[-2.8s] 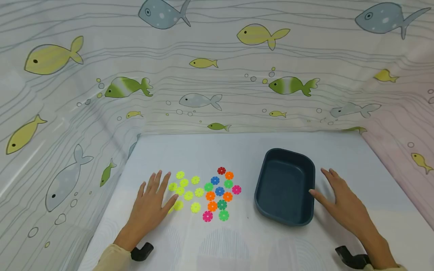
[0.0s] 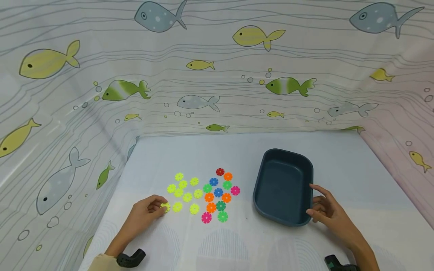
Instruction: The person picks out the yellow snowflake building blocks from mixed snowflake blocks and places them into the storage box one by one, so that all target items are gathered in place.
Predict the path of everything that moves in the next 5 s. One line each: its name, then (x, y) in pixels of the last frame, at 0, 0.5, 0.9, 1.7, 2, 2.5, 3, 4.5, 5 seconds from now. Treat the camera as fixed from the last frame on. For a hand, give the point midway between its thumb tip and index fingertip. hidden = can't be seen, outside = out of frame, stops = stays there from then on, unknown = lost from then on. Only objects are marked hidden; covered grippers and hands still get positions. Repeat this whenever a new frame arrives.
yellow snowflake block: (165, 207) (173, 200) (182, 195) (201, 187) (209, 184) (221, 180) (235, 177) (288, 170) (294, 170)
left hand: (162, 206) (170, 201) (178, 195) (198, 188) (205, 186) (217, 182) (231, 178) (285, 171) (292, 170)

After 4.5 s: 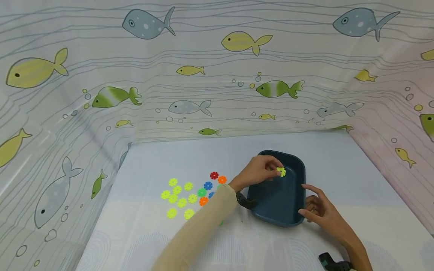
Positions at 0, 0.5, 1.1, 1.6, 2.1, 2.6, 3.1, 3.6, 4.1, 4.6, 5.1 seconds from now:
yellow snowflake block: (281, 172) (287, 171) (291, 173) stops
left hand: (278, 172) (285, 171) (289, 173) (288, 173) (288, 171) (287, 171) (275, 176) (252, 177) (228, 177) (203, 181) (185, 184)

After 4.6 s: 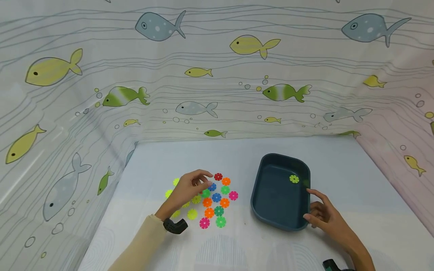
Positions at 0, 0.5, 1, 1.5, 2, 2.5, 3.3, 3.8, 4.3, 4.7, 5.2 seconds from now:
yellow snowflake block: (168, 193) (168, 193) (168, 193) (168, 193) (170, 194) (169, 195) (172, 194) (177, 189) (183, 188) (191, 188) (204, 187)
left hand: (207, 181) (189, 184) (173, 188) (163, 193) (163, 194) (164, 195) (166, 194) (171, 190) (178, 189) (186, 188) (199, 187)

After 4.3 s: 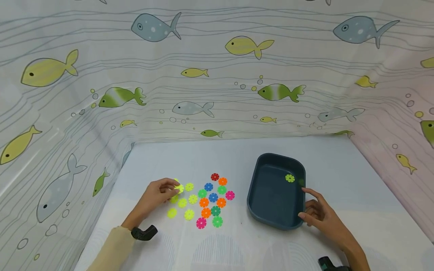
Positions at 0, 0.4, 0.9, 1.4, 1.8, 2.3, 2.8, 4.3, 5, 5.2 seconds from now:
yellow snowflake block: (179, 188) (188, 188) (200, 186) (210, 187) (218, 184) (228, 183) (241, 182) (279, 180) (287, 182) (289, 184)
left hand: (174, 190) (183, 188) (195, 187) (206, 187) (214, 185) (224, 184) (237, 183) (276, 181) (285, 183) (287, 184)

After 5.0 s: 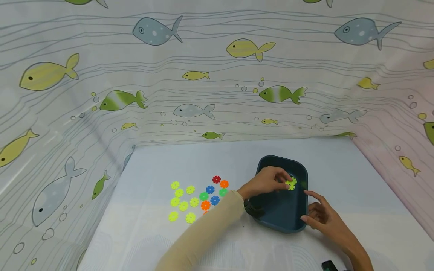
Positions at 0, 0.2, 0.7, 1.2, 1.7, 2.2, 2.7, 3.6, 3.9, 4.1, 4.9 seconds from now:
left hand: (288, 185) (289, 186) (290, 190) (289, 191) (289, 188) (289, 186) (279, 178) (238, 174) (226, 176) (218, 177) (185, 180)

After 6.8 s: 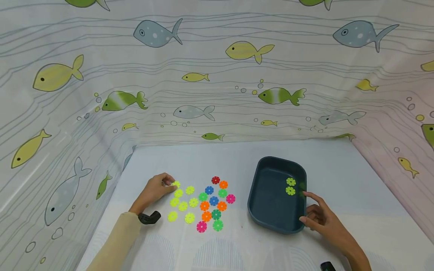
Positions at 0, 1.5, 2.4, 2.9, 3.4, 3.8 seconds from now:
yellow snowflake block: (176, 184) (188, 180) (201, 180) (211, 182) (220, 182) (229, 183)
left hand: (170, 185) (183, 180) (197, 181) (206, 183) (216, 182) (225, 183)

